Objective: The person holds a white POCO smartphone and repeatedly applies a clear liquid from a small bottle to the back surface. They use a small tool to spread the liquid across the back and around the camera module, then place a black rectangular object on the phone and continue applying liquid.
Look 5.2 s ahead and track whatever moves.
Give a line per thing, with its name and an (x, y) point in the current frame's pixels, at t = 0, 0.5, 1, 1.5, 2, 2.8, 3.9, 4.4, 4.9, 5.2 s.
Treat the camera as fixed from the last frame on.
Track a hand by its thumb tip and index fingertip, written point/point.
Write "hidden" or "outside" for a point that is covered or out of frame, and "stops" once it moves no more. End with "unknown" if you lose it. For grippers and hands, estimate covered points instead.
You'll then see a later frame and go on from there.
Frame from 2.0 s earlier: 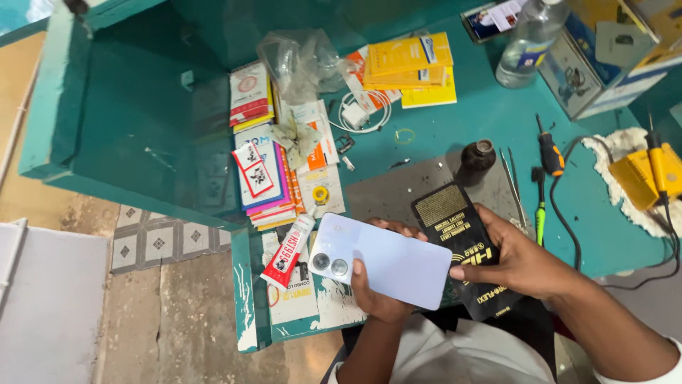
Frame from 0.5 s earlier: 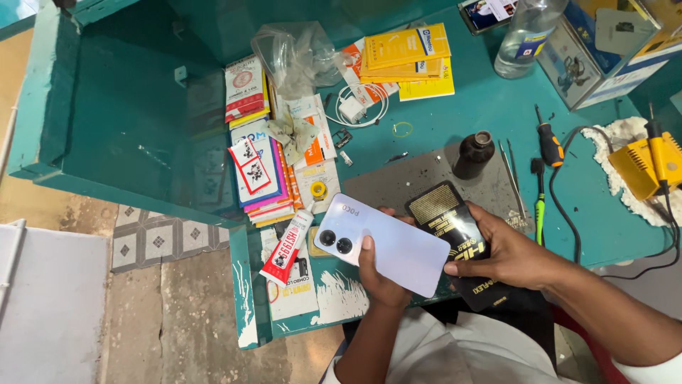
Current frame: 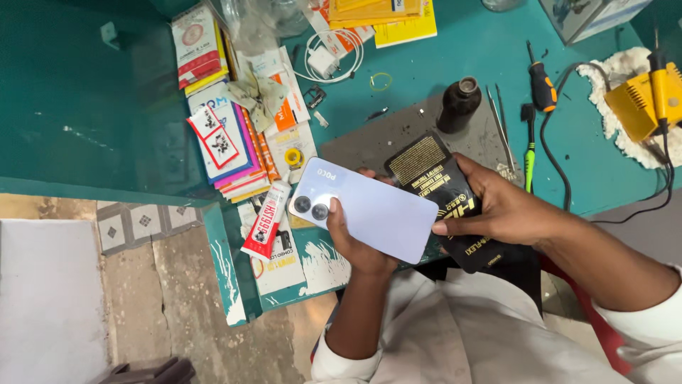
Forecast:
white POCO smartphone: (363, 210) (363, 211) (361, 217) (374, 215) (350, 213) stops
black screen protector with gold lettering: (448, 203) (443, 207) (445, 206) (451, 213) (425, 187) (425, 181) (410, 170) (409, 171) (405, 168) (405, 166)
dark brown bottle with yellow and white label: (458, 106) (458, 106) (458, 106) (458, 106) (458, 106) (512, 99) (479, 146) (485, 142) (483, 156) (482, 164)
left hand: (331, 203)/(362, 175) (326, 204)/(362, 174) (327, 219)/(355, 179) (335, 209)/(364, 176) (309, 213)/(345, 174) (310, 196)/(344, 165) (309, 201)/(340, 167) stops
right hand: (437, 231)/(423, 169) (437, 237)/(416, 167) (435, 235)/(424, 167) (437, 238)/(423, 180) (447, 140)/(502, 71) (510, 111)/(500, 107) (462, 176)/(428, 173) (463, 171)/(428, 171) (457, 190)/(429, 187) (457, 186)/(428, 193)

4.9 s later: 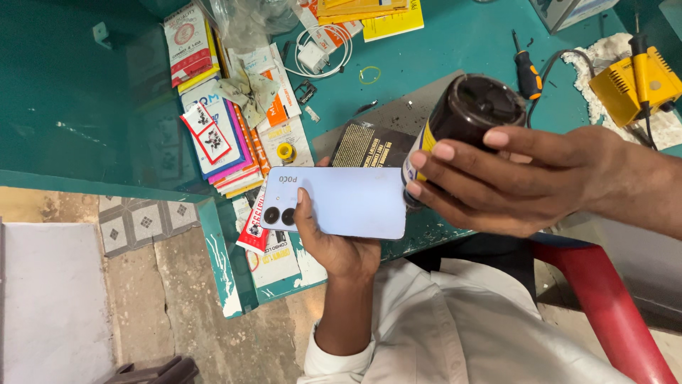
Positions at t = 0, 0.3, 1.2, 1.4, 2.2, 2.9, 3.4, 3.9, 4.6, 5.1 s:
white POCO smartphone: (335, 203) (336, 202) (315, 214) (313, 217) (334, 212) (330, 203) (338, 199) (340, 199) (346, 191) (339, 197)
black screen protector with gold lettering: (392, 158) (393, 156) (380, 179) (383, 184) (419, 228) (407, 206) (413, 194) (415, 196) (419, 183) (417, 191)
dark brown bottle with yellow and white label: (458, 139) (457, 146) (457, 84) (449, 92) (449, 92) (449, 92) (449, 92) (449, 92) (478, 103) (462, 128)
left hand: (298, 194)/(327, 159) (299, 194)/(327, 159) (263, 221)/(279, 180) (258, 224)/(275, 179) (272, 223)/(297, 172) (288, 226)/(304, 171) (308, 221)/(311, 168) (320, 256)/(307, 169) (332, 237)/(322, 165) (341, 242)/(311, 169)
right hand: (438, 174)/(409, 171) (437, 170)/(408, 177) (433, 107)/(465, 74) (453, 112)/(499, 77) (407, 264)/(376, 164) (403, 237)/(416, 144) (409, 227)/(427, 139) (444, 129)/(493, 73) (491, 111)/(483, 90) (457, 155)/(428, 156)

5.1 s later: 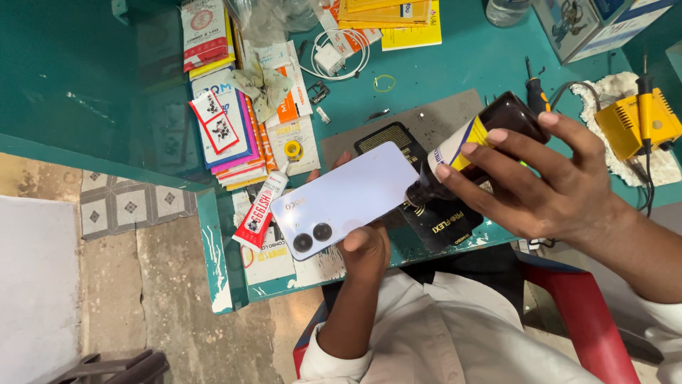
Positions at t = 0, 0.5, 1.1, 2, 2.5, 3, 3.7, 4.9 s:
white POCO smartphone: (346, 201) (342, 204) (340, 202) (324, 203) (332, 202) (348, 194) (359, 198) (399, 230)
black screen protector with gold lettering: (424, 203) (416, 199) (417, 197) (392, 201) (405, 202) (418, 204) (405, 223) (444, 221)
dark brown bottle with yellow and white label: (477, 145) (467, 148) (463, 151) (507, 85) (465, 109) stops
left hand: (346, 246)/(319, 170) (354, 248)/(312, 173) (357, 247)/(311, 171) (294, 240)/(298, 176) (286, 257)/(296, 172) (262, 244)/(319, 160) (294, 241)/(328, 169) (306, 218)/(376, 178)
right hand: (469, 172)/(441, 169) (455, 182)/(428, 173) (452, 187)/(418, 177) (478, 109)/(517, 75) (457, 146)/(492, 110) (426, 235)/(441, 167) (411, 240)/(429, 170) (447, 195)/(460, 201)

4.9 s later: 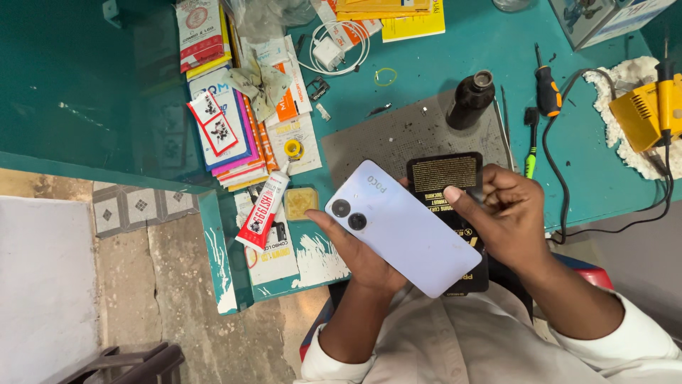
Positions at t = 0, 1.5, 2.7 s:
black screen protector with gold lettering: (450, 219) (433, 219) (450, 218)
dark brown bottle with yellow and white label: (470, 100) (471, 94) (447, 118)
left hand: (308, 218)/(378, 175) (308, 203)/(371, 175) (322, 197)/(386, 170)
right hand: (452, 192)/(466, 197) (477, 109)/(467, 88) (433, 145)/(406, 145)

